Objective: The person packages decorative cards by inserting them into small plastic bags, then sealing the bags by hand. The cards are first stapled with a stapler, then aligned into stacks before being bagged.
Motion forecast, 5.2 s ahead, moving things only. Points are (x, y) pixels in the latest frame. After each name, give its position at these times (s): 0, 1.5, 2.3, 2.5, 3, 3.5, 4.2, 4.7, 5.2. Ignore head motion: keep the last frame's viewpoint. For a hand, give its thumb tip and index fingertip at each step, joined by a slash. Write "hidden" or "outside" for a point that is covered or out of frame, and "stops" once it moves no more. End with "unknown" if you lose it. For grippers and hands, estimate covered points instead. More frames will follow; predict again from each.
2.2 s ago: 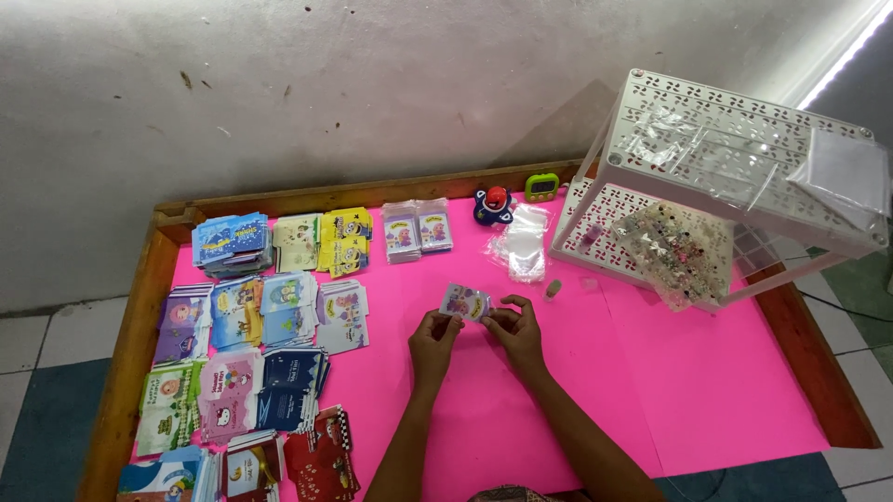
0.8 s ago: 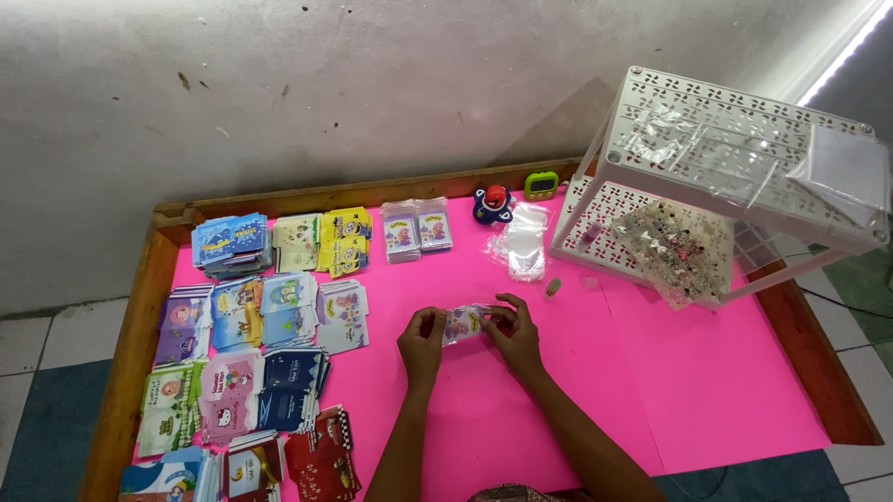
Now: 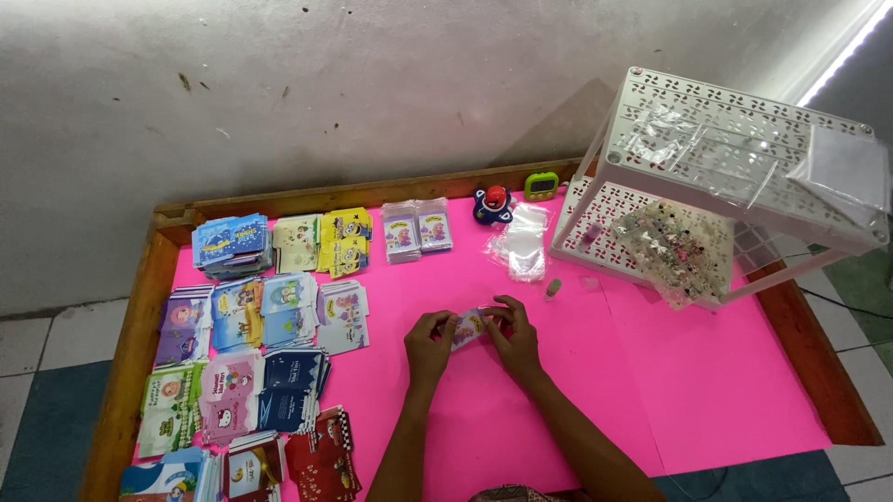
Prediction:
purple cartoon card in clear plastic bag: (466, 329) (465, 313) (475, 334) (475, 333) (478, 343) (485, 339) (475, 310) (465, 306) (468, 306)
left hand: (455, 319)/(453, 316) (448, 315)/(450, 313) (456, 327)/(458, 324) (458, 323)/(460, 321) (462, 322)/(465, 325) (479, 328)/(477, 327) (462, 316)/(459, 318) (445, 313)/(451, 318) (447, 312)/(449, 317)
right hand: (485, 319)/(496, 298) (484, 318)/(487, 307) (485, 320)/(482, 320) stops

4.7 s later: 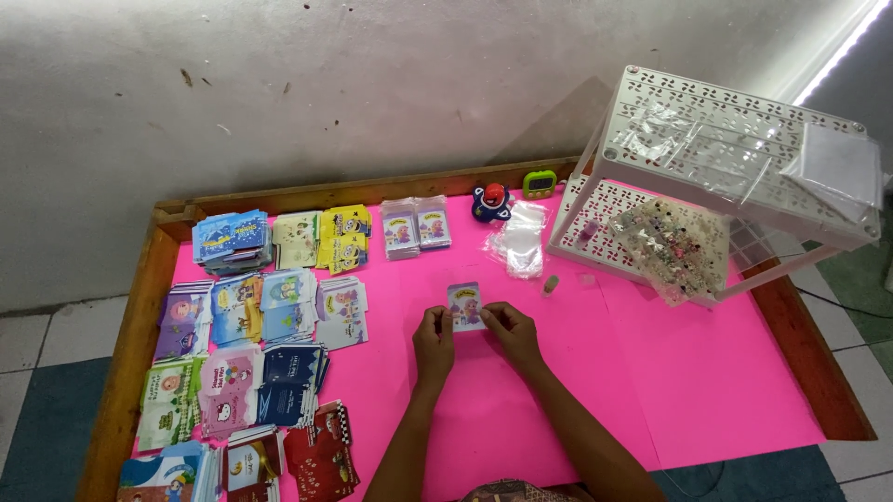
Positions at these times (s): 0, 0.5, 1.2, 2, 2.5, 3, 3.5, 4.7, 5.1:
purple cartoon card in clear plastic bag: (465, 305) (467, 305) (467, 342) (465, 302) (466, 300) (461, 308) (459, 312) (440, 229) (433, 226)
left hand: (445, 312)/(451, 317) (447, 312)/(449, 316) (468, 320)/(467, 319) (454, 315)/(448, 310) (457, 316)/(453, 315) (444, 311)/(442, 308) (445, 310)/(443, 314) (457, 315)/(457, 312) (460, 314)/(461, 311)
right hand: (483, 314)/(480, 314) (486, 312)/(483, 315) (474, 332)/(472, 329) (488, 316)/(485, 316) (487, 313)/(483, 312) (483, 319)/(481, 315) (483, 319)/(480, 317) (458, 241)/(463, 235) (447, 238)/(457, 238)

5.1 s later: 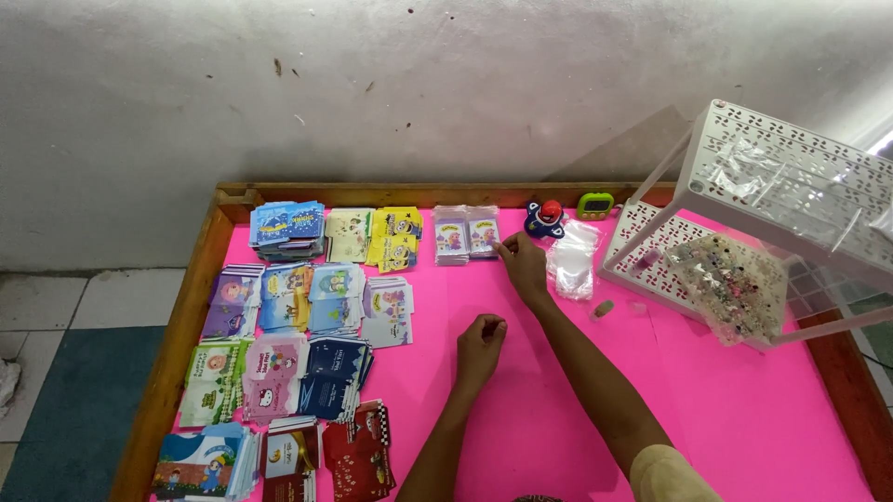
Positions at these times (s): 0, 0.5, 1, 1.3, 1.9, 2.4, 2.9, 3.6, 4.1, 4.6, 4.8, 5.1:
unfolded printed paper card with white back: (386, 311) (386, 311) (386, 311) (385, 307) (517, 333) (529, 366) (527, 329) (523, 317) (526, 316) (520, 330) (514, 324) (508, 321)
left hand: (503, 326)/(503, 322) (487, 318)/(489, 315) (413, 310)/(398, 303) (396, 303)/(394, 307) (494, 307)/(495, 322) (520, 341)/(511, 347) (523, 333)/(498, 313) (514, 325)/(494, 309) (505, 320)/(496, 313) (506, 321)/(501, 324) (498, 316)/(496, 317) (490, 314)/(486, 311)
right hand: (495, 248)/(504, 249) (498, 285)/(503, 278) (517, 342)/(517, 333) (517, 343)/(517, 333) (547, 326)/(537, 319) (547, 324)/(527, 324) (545, 320)/(548, 318) (537, 326)/(537, 330) (546, 320)/(539, 329) (538, 326)/(534, 328) (553, 323)/(547, 324) (582, 312)/(619, 301)

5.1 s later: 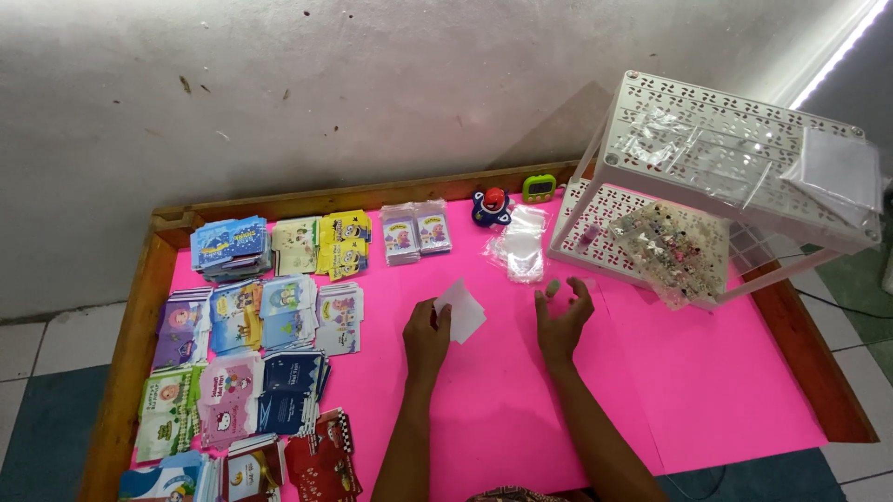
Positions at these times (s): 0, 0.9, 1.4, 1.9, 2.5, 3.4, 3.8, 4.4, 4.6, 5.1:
glue stick: (553, 289) (475, 338) (488, 325) (491, 321) (486, 303) (466, 344) (466, 342) (485, 307) (486, 306) (481, 322)
right hand: (536, 293)/(570, 279) (466, 344)/(467, 335) (479, 328)/(487, 325) (482, 325)/(489, 321) (476, 306)/(485, 305) (462, 350)/(460, 340) (461, 349)/(461, 341) (474, 309)/(480, 302) (476, 310)/(483, 304) (475, 330)/(483, 327)

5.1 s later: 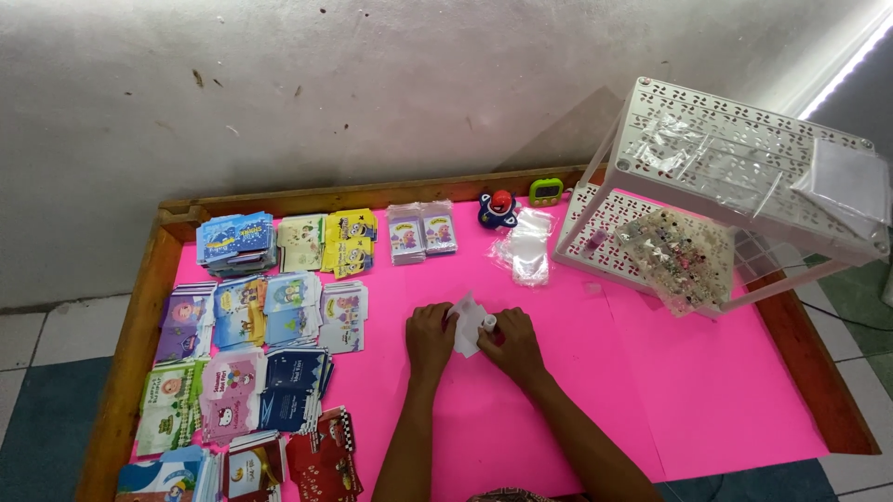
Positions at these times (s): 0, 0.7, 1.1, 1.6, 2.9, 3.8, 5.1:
glue stick: (487, 323) (471, 346) (492, 317) (490, 308) (500, 312) (549, 287) (556, 285)
left hand: (455, 313)/(451, 307) (455, 312)/(450, 306) (455, 312)/(450, 306) (455, 311)/(451, 305) (481, 315)/(485, 298) (490, 331)/(490, 319) (477, 350)/(473, 328)
right hand: (480, 331)/(488, 328) (464, 351)/(469, 346) (485, 322)/(495, 323) (479, 311)/(487, 303) (492, 316)/(499, 305) (543, 292)/(556, 281) (484, 357)/(484, 332)

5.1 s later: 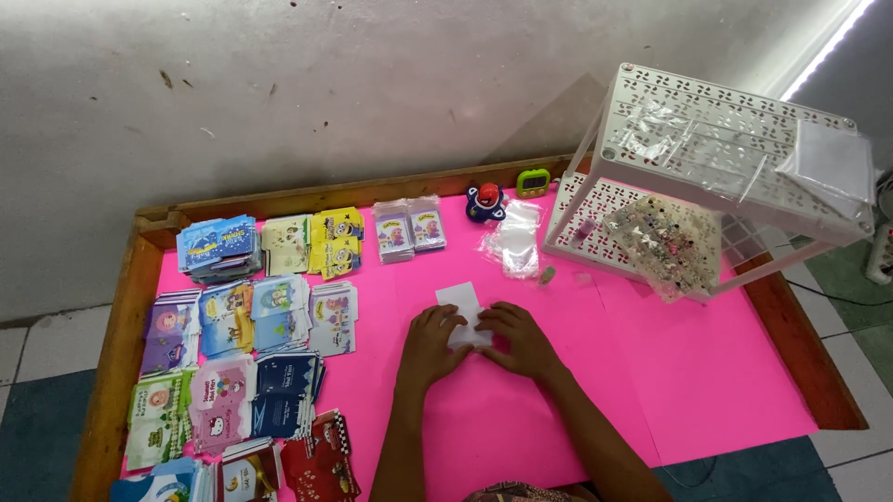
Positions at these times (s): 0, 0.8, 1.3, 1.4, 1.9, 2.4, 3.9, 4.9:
left hand: (471, 345)/(465, 323) (466, 337)/(463, 328) (461, 338)/(458, 339) (460, 339)/(456, 339) (458, 347)/(456, 341) (456, 352)/(461, 343) stops
right hand: (477, 352)/(476, 326) (478, 344)/(478, 326) (484, 335)/(485, 333) (483, 334)/(486, 332) (481, 338)/(487, 331) (471, 345)/(474, 336) (492, 335)/(499, 335) (493, 340)/(501, 340)

